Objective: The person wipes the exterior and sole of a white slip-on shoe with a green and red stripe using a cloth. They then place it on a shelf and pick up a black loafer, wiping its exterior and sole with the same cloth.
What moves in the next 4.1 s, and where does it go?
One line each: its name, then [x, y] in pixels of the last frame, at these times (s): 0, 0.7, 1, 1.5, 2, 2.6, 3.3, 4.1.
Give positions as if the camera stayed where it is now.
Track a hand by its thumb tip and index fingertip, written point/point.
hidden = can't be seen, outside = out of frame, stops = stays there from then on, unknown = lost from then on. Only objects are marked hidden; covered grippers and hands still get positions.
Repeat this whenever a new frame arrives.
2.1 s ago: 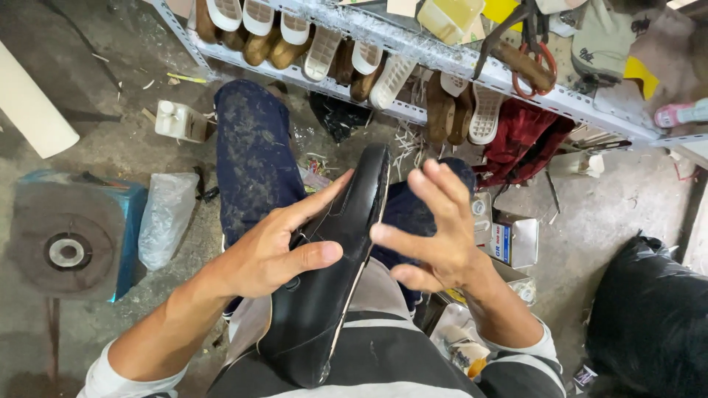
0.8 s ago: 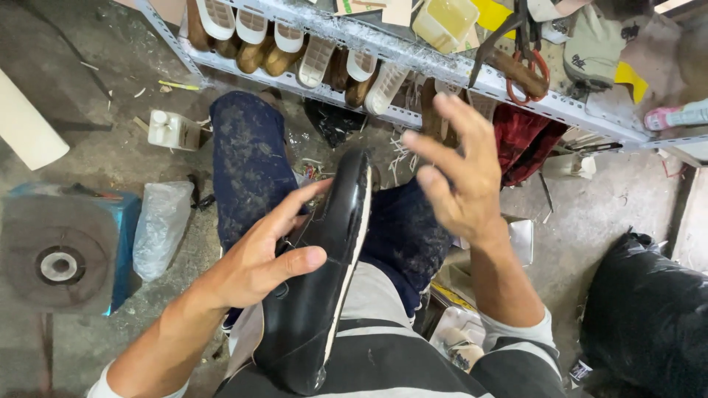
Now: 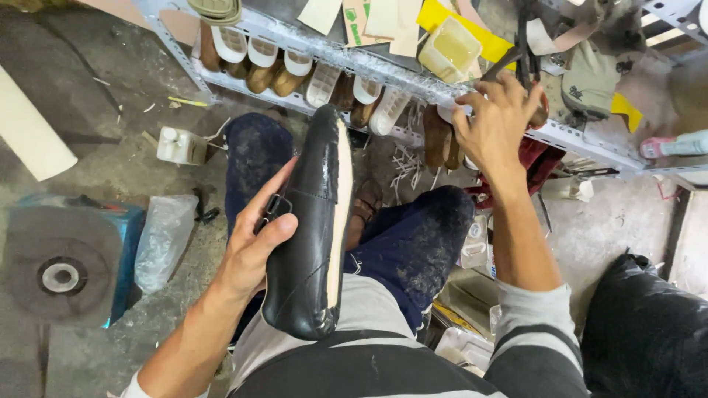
black leather shoe with straps: [312, 224] [361, 293] [367, 297] [355, 288] [353, 283] [348, 263] [349, 257] [356, 271]
left hand: [292, 219]/[296, 161] [349, 287]/[354, 207] [358, 294]/[364, 213] [344, 283]/[351, 207] [337, 284]/[342, 201] [343, 270]/[334, 194] [351, 270]/[336, 193] [346, 272]/[345, 196]
right hand: [457, 104]/[463, 95] [399, 359]/[377, 318] [421, 331]/[394, 286] [428, 319]/[400, 265] [390, 355]/[370, 312] [390, 349]/[369, 308] [395, 359]/[372, 310] [397, 308]/[385, 262]

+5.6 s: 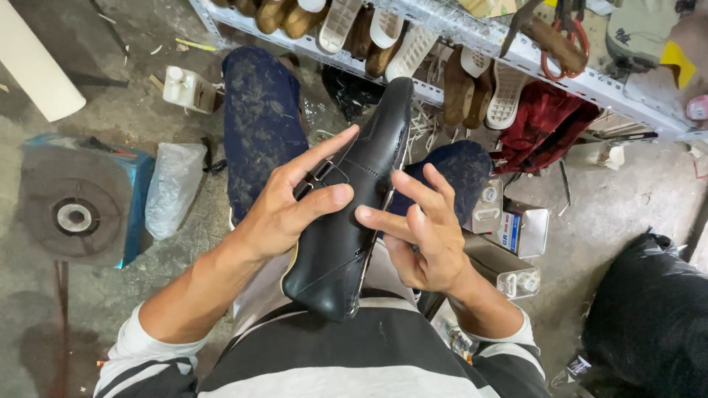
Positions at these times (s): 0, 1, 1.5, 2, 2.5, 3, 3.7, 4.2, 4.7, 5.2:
black leather shoe with straps: [348, 205] [351, 163] [349, 168] [345, 172] [332, 144] [311, 125] [371, 154] [386, 177] [376, 177] [365, 192]
left hand: [348, 189]/[356, 130] [349, 163]/[347, 95] [345, 161]/[346, 98] [338, 160]/[346, 103] [301, 142]/[323, 123] [287, 116]/[293, 91] [368, 160]/[359, 94] [387, 190]/[380, 117] [379, 182]/[372, 116] [371, 171]/[371, 127]
right hand: [401, 226]/[416, 212] [392, 241]/[380, 202] [393, 235]/[381, 193] [387, 226]/[376, 188] [482, 45]/outside outside [391, 282]/[386, 238] [410, 279]/[397, 243] [403, 277]/[389, 246] [392, 296]/[383, 272]

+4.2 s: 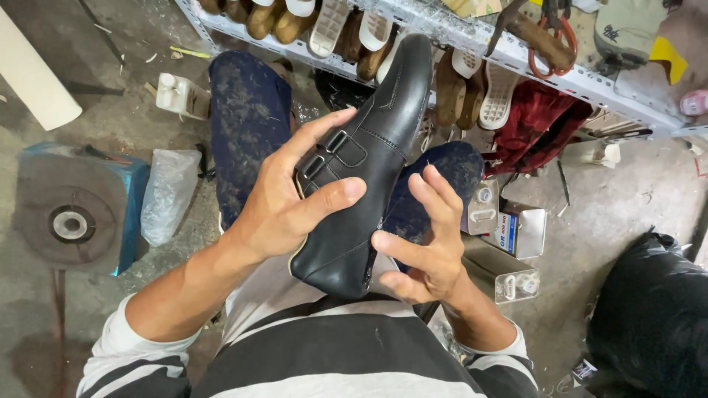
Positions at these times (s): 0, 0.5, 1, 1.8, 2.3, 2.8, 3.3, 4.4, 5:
black leather shoe with straps: [360, 171] [351, 171] [343, 188] [346, 213] [344, 220] [341, 222] [340, 221] [343, 203] [331, 196]
left hand: [359, 183]/[354, 112] [352, 176]/[347, 111] [346, 166]/[350, 123] [350, 172]/[357, 170] [358, 181]/[361, 186] [354, 187]/[356, 198] [346, 182]/[349, 185] [348, 196]/[346, 142] [331, 160]/[337, 144]
right hand: [390, 276]/[377, 240] [383, 274]/[370, 243] [375, 293]/[363, 269] [374, 286]/[369, 261] [370, 292]/[361, 267] [370, 287]/[357, 255] [378, 297]/[356, 256] [393, 253]/[416, 215] [404, 252]/[437, 222]

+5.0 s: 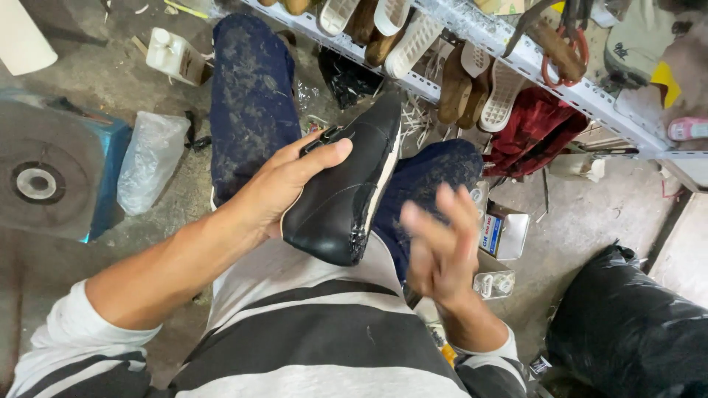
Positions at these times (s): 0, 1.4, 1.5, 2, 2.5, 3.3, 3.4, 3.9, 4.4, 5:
black leather shoe with straps: [345, 186] [322, 105] [318, 94] [359, 139] [366, 160] [359, 148] [357, 147] stops
left hand: [351, 148]/[354, 132] [287, 54]/[321, 74] [286, 41]/[317, 51] [327, 133]/[330, 79] [338, 151]/[342, 109] [361, 107]/[351, 87] [361, 104]/[349, 86] [355, 108]/[339, 84] [353, 117]/[342, 89] [329, 133]/[328, 95]
right hand: [417, 249]/[460, 224] outside [492, 16]/[509, 1] [397, 186]/[459, 120] [420, 217]/[454, 153] [395, 171]/[402, 132] [396, 169]/[404, 133] [402, 163]/[414, 123] [393, 170]/[406, 127] [390, 192]/[395, 154]

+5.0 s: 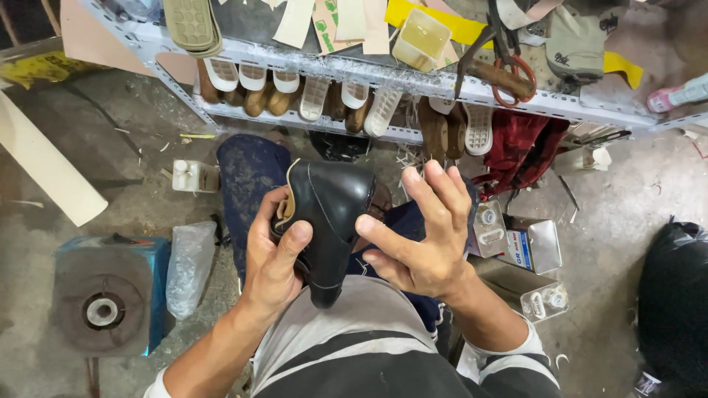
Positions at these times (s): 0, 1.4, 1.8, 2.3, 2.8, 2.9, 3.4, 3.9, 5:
black leather shoe with straps: [329, 227] [319, 238] [317, 239] [315, 238] [319, 233] [324, 226] [304, 216] [288, 214] [323, 219]
left hand: [304, 222]/[301, 190] [292, 252]/[300, 204] [291, 254]/[302, 210] [289, 250]/[297, 204] [289, 237]/[294, 199] [297, 221]/[295, 193] [282, 181]/[292, 182] [250, 189]/[303, 195] [300, 209]/[299, 155]
right hand: [364, 255]/[358, 225] [375, 274]/[362, 227] [370, 285]/[352, 239] [362, 287]/[344, 252] [395, 263]/[394, 225] [425, 214]/[457, 162] [434, 115]/[449, 74] [420, 79]/[434, 46] [382, 211]/[378, 163]

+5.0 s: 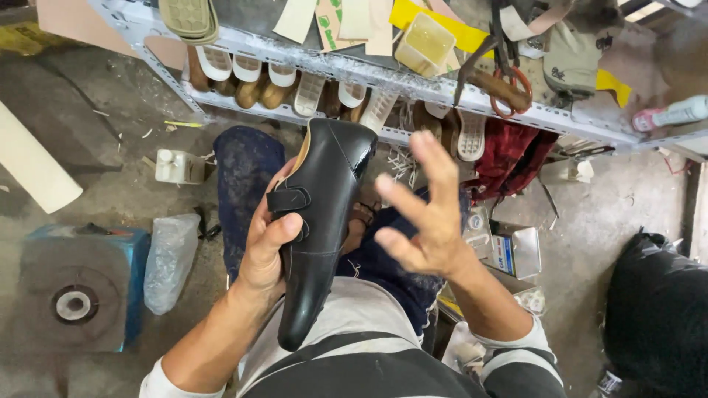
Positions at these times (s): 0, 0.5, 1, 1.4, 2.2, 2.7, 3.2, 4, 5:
black leather shoe with straps: [321, 227] [334, 256] [334, 259] [327, 258] [322, 250] [321, 254] [317, 256] [312, 249] [308, 252]
left hand: [299, 217]/[299, 158] [309, 252]/[312, 179] [312, 264]/[312, 183] [300, 255]/[306, 182] [294, 245]/[295, 179] [294, 249]/[299, 181] [291, 255]/[304, 184] [289, 259]/[295, 182] [277, 266]/[287, 186]
right hand: [382, 222]/[381, 174] [380, 264]/[378, 229] [387, 274]/[381, 242] [363, 304]/[358, 280] [382, 326]/[361, 284] [366, 303]/[351, 260] [375, 278]/[358, 237] [367, 263]/[358, 220] [376, 240]/[374, 197]

